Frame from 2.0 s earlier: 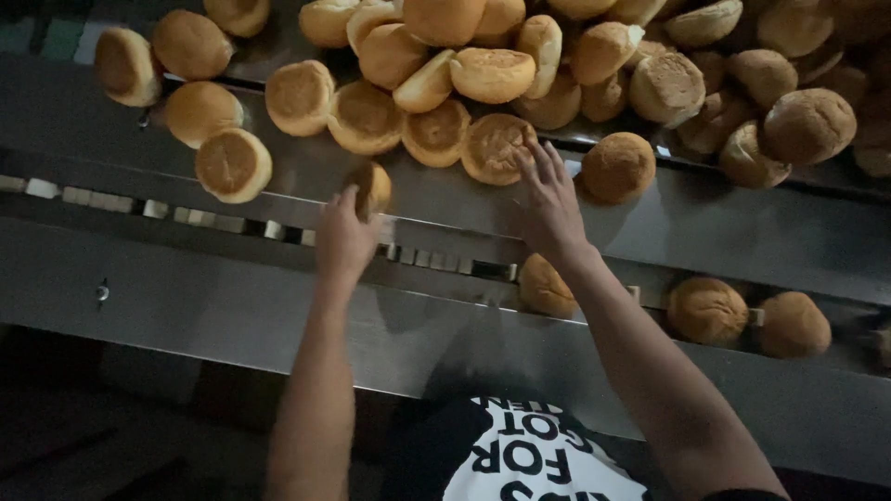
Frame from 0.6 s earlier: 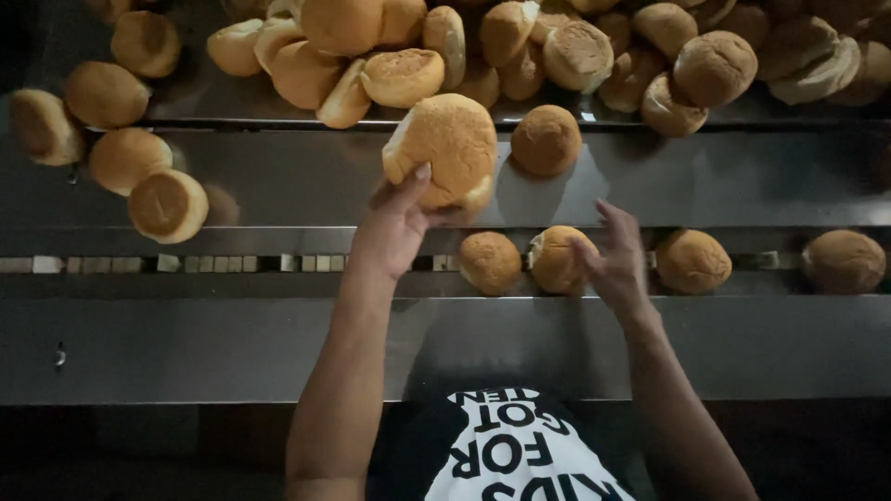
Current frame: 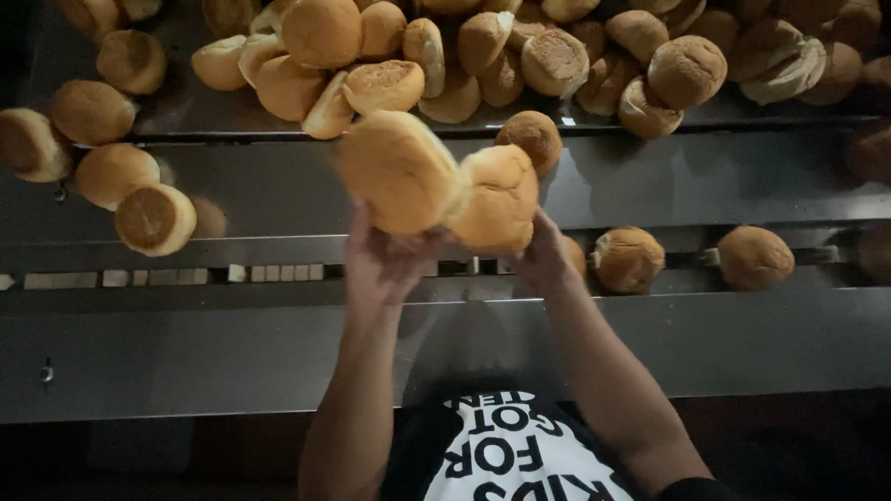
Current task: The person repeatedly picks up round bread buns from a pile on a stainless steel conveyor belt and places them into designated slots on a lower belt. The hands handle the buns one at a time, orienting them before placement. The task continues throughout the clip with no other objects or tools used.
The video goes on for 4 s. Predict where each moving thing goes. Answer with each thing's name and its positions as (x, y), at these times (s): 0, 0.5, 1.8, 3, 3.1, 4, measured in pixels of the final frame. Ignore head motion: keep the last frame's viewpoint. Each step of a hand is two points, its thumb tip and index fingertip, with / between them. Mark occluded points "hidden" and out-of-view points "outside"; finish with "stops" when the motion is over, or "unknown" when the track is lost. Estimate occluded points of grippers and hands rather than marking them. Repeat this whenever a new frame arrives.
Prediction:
round bread bun: (397, 170) (373, 191) (367, 200) (454, 258) (471, 254) (867, 174)
round bread bun: (494, 195) (528, 237) (641, 254) (810, 242) stops
round bread bun: hidden (470, 245) (540, 256) (703, 249) stops
round bread bun: (530, 139) (530, 139) (530, 139) (571, 228) (587, 251) (687, 245)
round bread bun: (686, 71) (686, 71) (686, 71) (686, 71) (686, 71) (714, 52)
round bread bun: (649, 109) (649, 109) (649, 109) (649, 109) (649, 109) (673, 89)
left hand: (357, 192)/(402, 172) (354, 195)/(365, 194) (535, 276)/(527, 238) (476, 286)/(461, 250) (492, 281)/(472, 245) (635, 150)/(655, 110)
right hand: (524, 200)/(499, 196) (532, 235)/(541, 207) (633, 260)/(662, 235) (574, 264)/(578, 199) (589, 288)/(593, 228) (665, 94)/(721, 46)

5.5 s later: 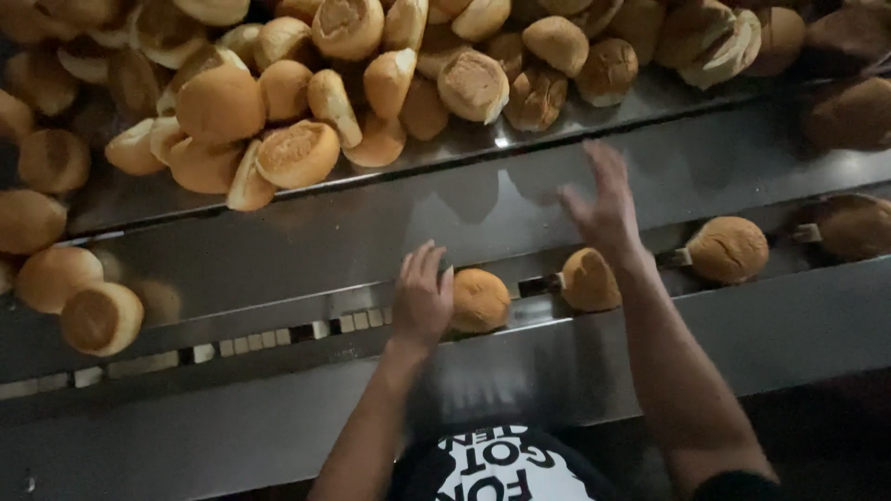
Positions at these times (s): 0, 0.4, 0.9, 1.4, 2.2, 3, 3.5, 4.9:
round bread bun: (555, 45) (543, 41) (458, 205) (587, 256) (767, 265) (767, 265) (767, 265) hidden
round bread bun: (607, 71) (551, 146) (492, 225) (477, 251) (481, 256) (645, 295) stops
round bread bun: (504, 53) (504, 53) (435, 166) (416, 217) (427, 320) (516, 323) stops
round bread bun: (535, 97) (535, 97) (535, 97) (535, 97) (535, 97) (535, 97) (487, 235) (752, 252)
round bread bun: (297, 153) (297, 153) (297, 153) (297, 153) (297, 153) (318, 184) (396, 234) (427, 313)
round bread bun: (249, 178) (249, 178) (249, 178) (249, 178) (249, 178) (285, 247) (328, 255) (507, 279)
round bread bun: hidden hidden hidden hidden hidden (338, 226) (325, 319) (503, 367)
left hand: (449, 269)/(443, 247) (458, 198)/(436, 157) (451, 237)/(427, 175) (421, 257)/(410, 255) (424, 331)/(410, 312) (371, 240)/(351, 217) (361, 283)/(352, 275) (420, 301)/(410, 279)
right hand: (561, 189)/(583, 145) (546, 75)/(563, 32) (471, 244)/(475, 209) (594, 279)/(615, 250) (484, 281)/(479, 247) (530, 181)/(553, 138) (489, 259)/(482, 213) (556, 291)/(542, 263)

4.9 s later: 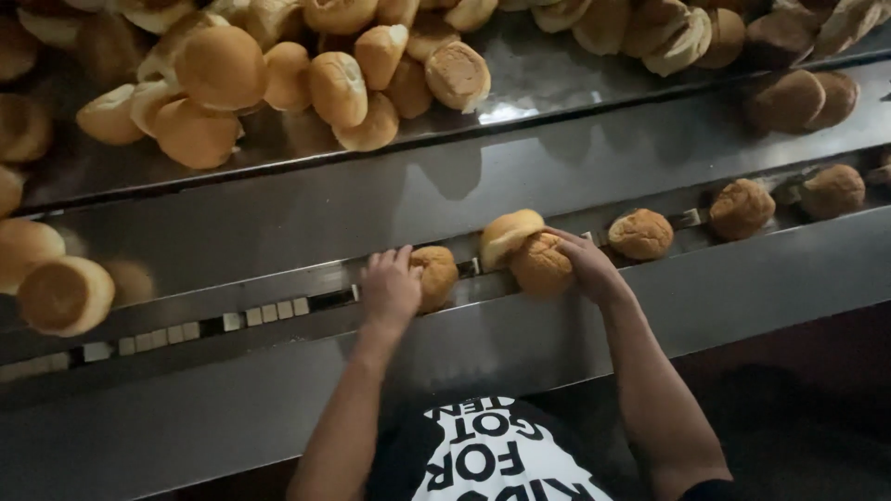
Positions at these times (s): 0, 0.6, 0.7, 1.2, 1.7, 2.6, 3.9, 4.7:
round bread bun: (430, 276) (520, 255) (520, 255) (520, 255) (520, 255) (520, 255) hidden hidden
round bread bun: (510, 237) (595, 218) (595, 218) (683, 200) (586, 229) (631, 236) (631, 236) hidden
round bread bun: (544, 264) (637, 224) (828, 172) (828, 172) (828, 172) (828, 172) hidden hidden
round bread bun: (458, 75) (458, 75) (458, 75) (464, 72) (453, 131) (509, 258) (831, 174) hidden
round bread bun: hidden hidden hidden (444, 28) (493, 88) (418, 279) (699, 205) (699, 205)
round bread bun: hidden hidden hidden hidden hidden hidden (884, 30) (626, 184)
round bread bun: hidden hidden hidden hidden hidden hidden (794, 98) (850, 150)
left hand: (420, 268)/(409, 248) (496, 224)/(494, 211) (486, 224)/(482, 208) (494, 118)/(477, 68) (440, 133)/(418, 116) (384, 282)/(369, 272) (628, 162)/(627, 117) (475, 238)/(424, 233)
right hand: (552, 251)/(537, 228) (642, 226)/(650, 217) (658, 220)/(674, 219) (680, 207)/(700, 193) (569, 242)/(568, 210) (511, 283)/(507, 244) (702, 169)/(699, 126) (713, 118)/(720, 97)

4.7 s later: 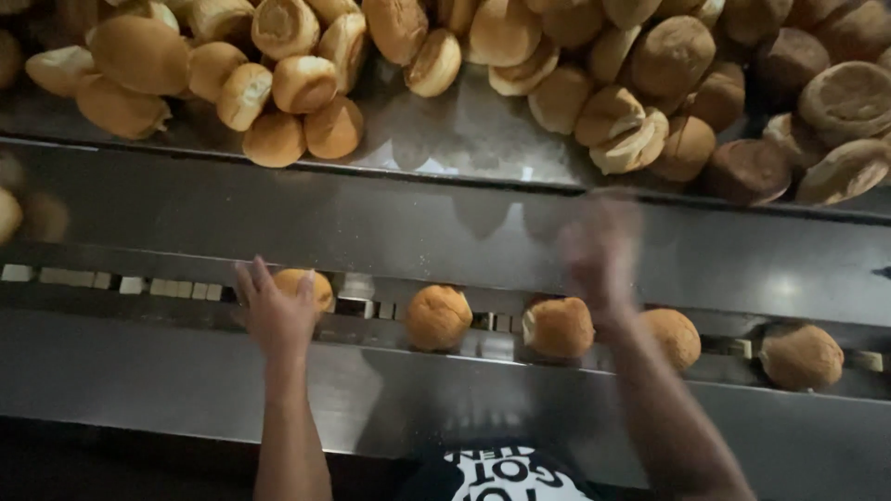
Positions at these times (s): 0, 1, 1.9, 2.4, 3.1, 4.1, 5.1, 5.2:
round bread bun: (299, 292) (223, 428) (223, 428) (223, 428) hidden hidden hidden hidden
round bread bun: hidden (235, 254) (217, 306) (203, 347) (203, 347) (203, 347) hidden hidden
dark brown bread bun: (749, 171) (379, 206) (121, 344) (103, 336) stops
round bread bun: hidden (372, 272) (343, 309) (470, 330) (480, 350) hidden hidden hidden
round bread bun: hidden (321, 207) (321, 207) (321, 207) (218, 272) (347, 312) stops
round bread bun: outside outside outside outside outside (203, 319) (296, 295) (296, 295)
round bread bun: outside outside outside outside outside outside (1, 222) (24, 249)
round bread bun: (274, 139) (274, 139) (274, 139) (274, 139) (274, 139) (274, 139) (171, 172) (179, 207)
left hand: (308, 280)/(256, 259) (310, 261)/(273, 227) (206, 333)/(204, 292) (204, 312)/(206, 292) (69, 296)/(41, 284) (139, 304)/(162, 288) (86, 262)/(69, 237) (109, 293)/(102, 264)
right hand: (586, 235)/(591, 216) (398, 201)/(422, 186) (353, 330)/(338, 290) (487, 327)/(517, 316) (268, 287)/(241, 260) (204, 315)/(239, 277) (231, 214)/(227, 157) (240, 249)/(245, 198)

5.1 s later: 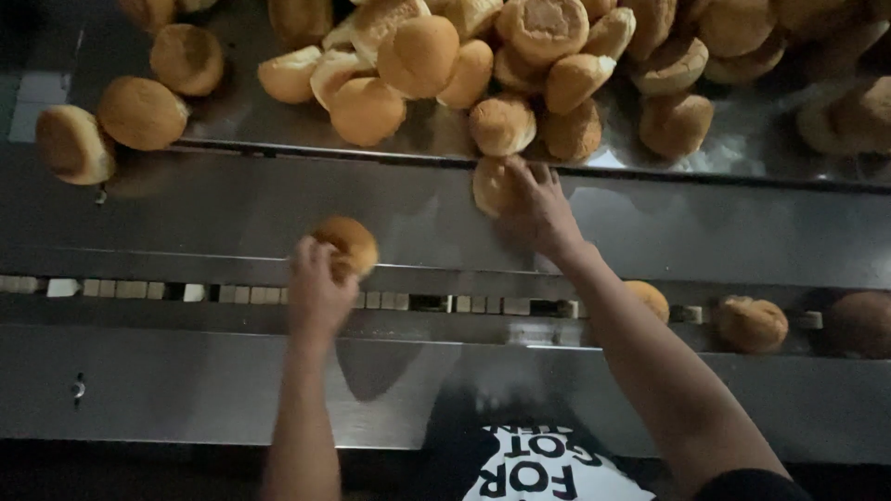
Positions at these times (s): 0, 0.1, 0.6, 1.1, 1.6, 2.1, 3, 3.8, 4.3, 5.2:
round bread bun: (343, 248) (383, 277) (512, 316) outside outside outside outside outside hidden hidden
round bread bun: (498, 185) (515, 222) (602, 315) (844, 339) (844, 339) (844, 339) (844, 339) hidden hidden hidden
round bread bun: (501, 124) (501, 124) (501, 124) (510, 130) (407, 254) (405, 305) (534, 314) stops
round bread bun: (578, 82) (578, 82) (578, 82) (578, 82) (573, 128) (554, 272) (453, 330) (457, 331) (487, 329) outside
round bread bun: (571, 131) (571, 131) (571, 131) (571, 131) (551, 159) (519, 285) (672, 333) outside outside hidden
round bread bun: hidden hidden hidden hidden hidden (539, 212) (618, 271) (626, 293) (572, 313) (713, 317)
round bread bun: (419, 54) (419, 54) (419, 54) (419, 54) (419, 54) (419, 54) (419, 54) (419, 54) (419, 54) (514, 249)
round bread bun: (366, 111) (366, 111) (366, 111) (366, 111) (366, 111) (366, 111) (366, 111) (366, 111) (366, 111) (350, 133)
left hand: (353, 281)/(333, 255) (385, 312)/(373, 282) (475, 299)/(463, 272) (517, 169)/(515, 121) (403, 291)/(402, 262) (463, 321)/(448, 278) (427, 335)/(406, 301) (426, 324)/(397, 293) (465, 327)/(446, 288) (426, 106)/(387, 50)
right hand: (501, 222)/(506, 164) (515, 259)/(520, 206) (598, 351)/(592, 301) (578, 130)/(633, 69) (570, 156)/(601, 122) (552, 301)/(561, 273) (653, 354)/(659, 311) (609, 315)/(650, 261) (553, 339)/(575, 290) (512, 249)/(508, 239)

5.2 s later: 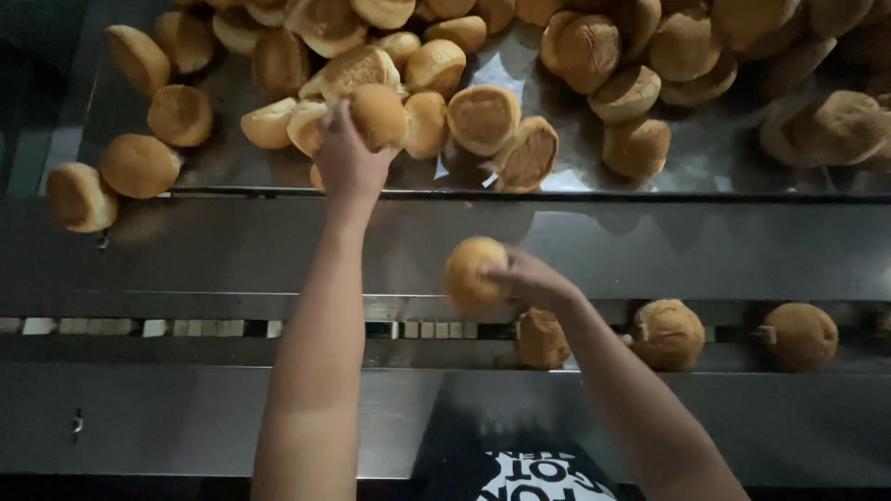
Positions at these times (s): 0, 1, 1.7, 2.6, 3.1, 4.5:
round bread bun: (475, 274) (567, 345) (567, 345) (567, 345) hidden hidden
round bread bun: (323, 173) (378, 285) (378, 361) (400, 341) stops
round bread bun: (376, 117) (335, 338) (454, 344) (525, 337) stops
round bread bun: (425, 124) (475, 355) (649, 330) (649, 330) (649, 330) hidden
round bread bun: (526, 153) (526, 153) (526, 153) (526, 153) (450, 203) (529, 305)
round bread bun: (483, 118) (483, 118) (483, 118) (483, 118) (411, 218) (419, 314)
left hand: (388, 145)/(346, 99) (345, 348)/(322, 328) (373, 399)/(350, 352) (360, 297)/(347, 262) (392, 249)/(388, 182) (288, 37)/(263, 13)
right hand: (470, 274)/(471, 265) (492, 316)/(492, 305) (461, 368)/(458, 319) (515, 223)/(543, 182) (408, 227)/(409, 202) (507, 129)/(521, 115)

